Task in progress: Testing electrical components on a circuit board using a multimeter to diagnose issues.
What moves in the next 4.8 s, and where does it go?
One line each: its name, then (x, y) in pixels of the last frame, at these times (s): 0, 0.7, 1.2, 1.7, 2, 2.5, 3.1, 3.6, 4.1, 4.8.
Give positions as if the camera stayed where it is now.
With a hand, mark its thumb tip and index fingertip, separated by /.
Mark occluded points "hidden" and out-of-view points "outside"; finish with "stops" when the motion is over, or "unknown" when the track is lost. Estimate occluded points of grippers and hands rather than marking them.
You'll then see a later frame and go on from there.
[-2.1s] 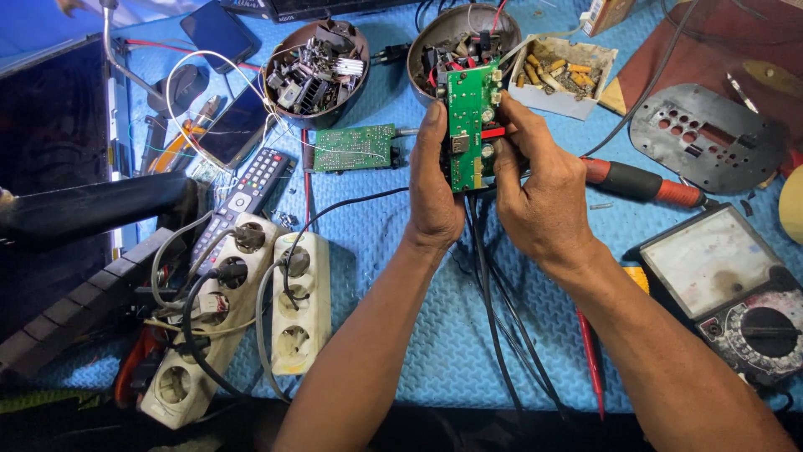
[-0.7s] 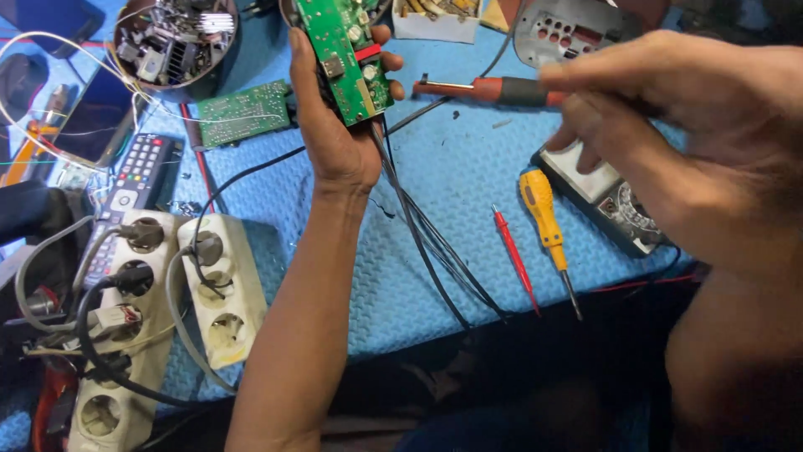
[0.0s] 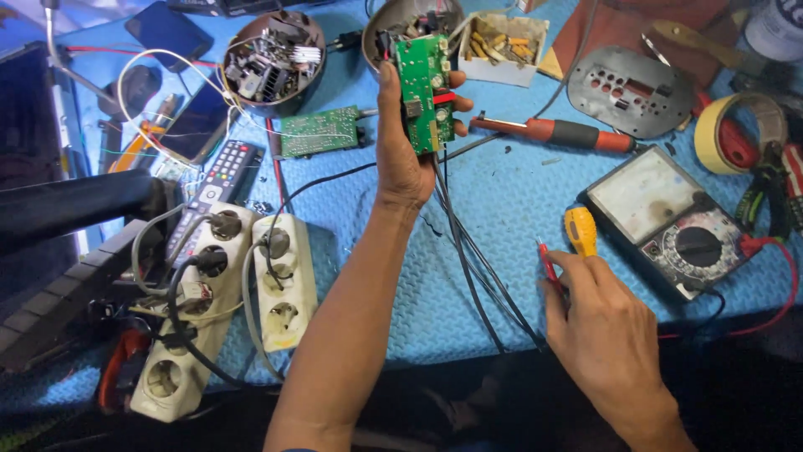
green circuit board assembly with jacks: (424, 95) (425, 97) (430, 100) (432, 98) (435, 98) (439, 102) stops
red multimeter probe: (550, 266) (527, 100) (496, 107) (500, 107) (502, 106) (502, 106) (506, 105) stops
left hand: (389, 72)/(441, 61) (397, 72)/(443, 63) (398, 72)/(448, 72) (401, 74)/(451, 71) (402, 72)/(453, 72) (411, 78)/(458, 80) (413, 78)/(463, 82) stops
right hand: (545, 290)/(549, 259) (525, 103)/(505, 85) (471, 105)/(480, 98) (474, 109)/(485, 101) (474, 107)/(486, 100) (473, 105)/(475, 106) stops

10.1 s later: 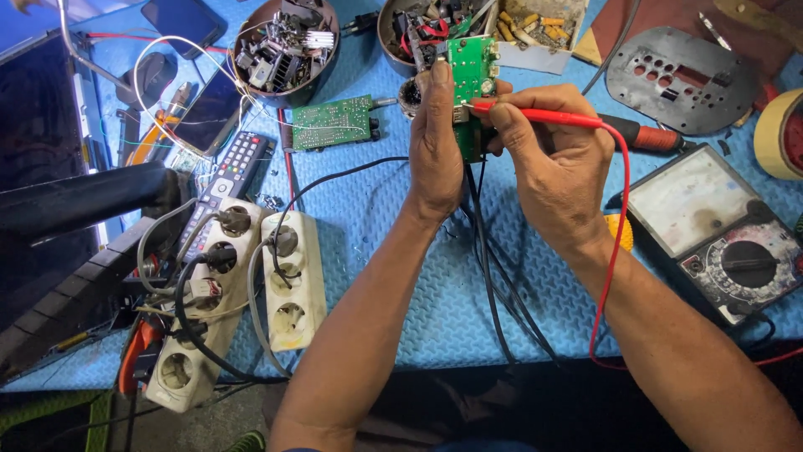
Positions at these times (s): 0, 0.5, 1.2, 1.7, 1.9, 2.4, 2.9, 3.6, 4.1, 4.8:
green circuit board assembly with jacks: (469, 98) (467, 99) (468, 97) (467, 98) (466, 98) (465, 98) (468, 89) (456, 91) (449, 100) (447, 102)
red multimeter probe: (536, 114) (529, 120) (537, 116) (537, 114) (532, 122) (533, 116) (566, 99) (561, 108) (539, 121) (542, 124)
left hand: (438, 81)/(488, 72) (432, 78)/(491, 82) (432, 75)/(495, 82) (431, 74)/(495, 82) (428, 72)/(494, 81) (424, 72)/(494, 82) (455, 73)/(470, 50) (459, 80)/(425, 41) (446, 71)/(435, 53) (439, 67)/(436, 22)
right hand: (502, 106)/(505, 108) (492, 114)/(498, 112) (502, 110)/(506, 109) (499, 109)/(500, 108) (494, 115)/(498, 116) (500, 109)/(503, 105) (541, 88)/(541, 81) (528, 96)/(528, 88) (500, 112)/(498, 105) (500, 113)/(499, 106)

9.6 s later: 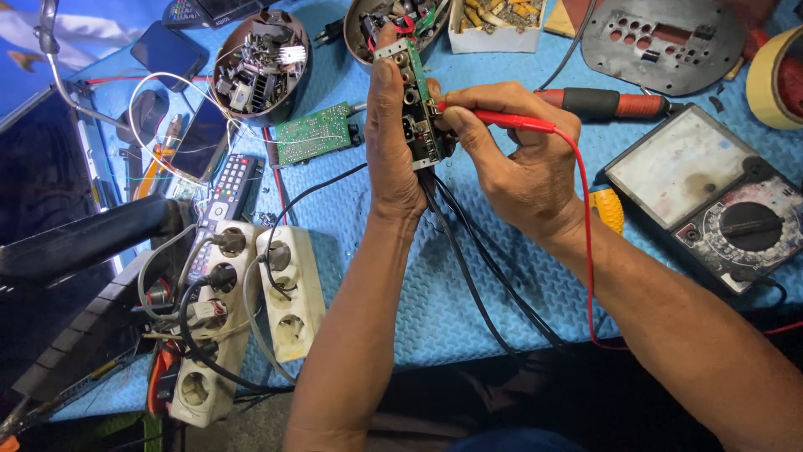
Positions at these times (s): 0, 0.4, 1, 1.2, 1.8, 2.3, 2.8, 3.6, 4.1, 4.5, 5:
green circuit board assembly with jacks: (413, 104) (411, 108) (410, 108) (414, 105) (414, 104) (405, 104) (410, 102) (426, 107) (432, 110) (437, 110) (443, 111)
red multimeter probe: (494, 117) (493, 122) (496, 118) (500, 110) (498, 112) (512, 101) (499, 109) (498, 96) (513, 93) (505, 101) (512, 95)
left hand: (383, 72)/(391, 26) (374, 72)/(398, 27) (379, 70)/(400, 24) (382, 70)/(400, 22) (381, 71)/(399, 23) (359, 69)/(375, 24) (380, 74)/(369, 31) (393, 69)/(410, 28) (392, 70)/(417, 28) (406, 76)/(409, 29) (414, 77)/(417, 33)
right hand: (449, 111)/(446, 107) (448, 115)/(446, 108) (452, 111)/(450, 110) (455, 103)/(453, 102) (452, 107)/(450, 102) (481, 92)/(467, 77) (459, 102)/(456, 98) (451, 94)/(463, 84) (466, 88)/(477, 78) (457, 92)/(462, 94) (469, 87)/(472, 91)

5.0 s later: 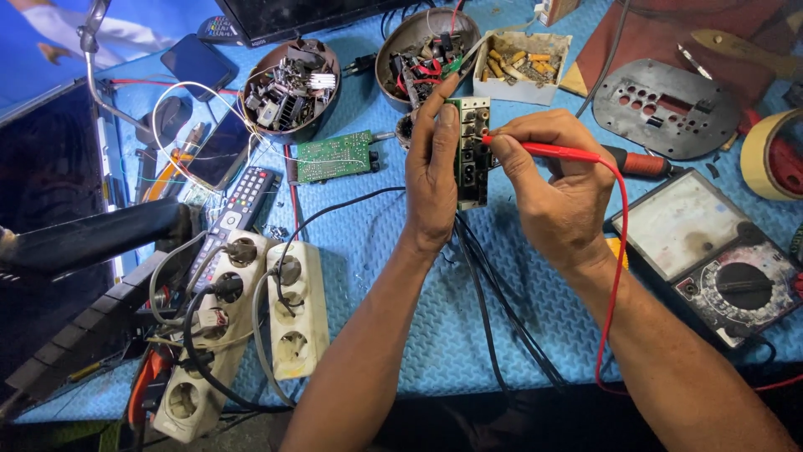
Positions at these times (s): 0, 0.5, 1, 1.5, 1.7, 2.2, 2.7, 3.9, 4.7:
green circuit board assembly with jacks: (470, 153) (457, 148) (444, 149) (432, 142) (426, 140) (423, 140) (426, 145) (442, 149) (444, 150)
red multimeter probe: (541, 148) (573, 138) (556, 139) (508, 185) (492, 198) (482, 197) (517, 159) (521, 163) (521, 166)
left hand: (449, 120)/(454, 81) (425, 112)/(443, 75) (416, 116)/(427, 74) (402, 118)/(393, 86) (390, 121)/(378, 92) (396, 127)/(375, 93) (408, 122)/(390, 81) (430, 125)/(408, 78) (434, 127)/(411, 77)
right hand: (501, 136)/(504, 139) (544, 117)/(532, 113) (528, 130)/(525, 109) (482, 168)/(477, 161) (465, 179)/(465, 181) (450, 181)/(455, 183) (491, 147)/(491, 153) (487, 153)/(484, 163) (488, 157)/(483, 165)

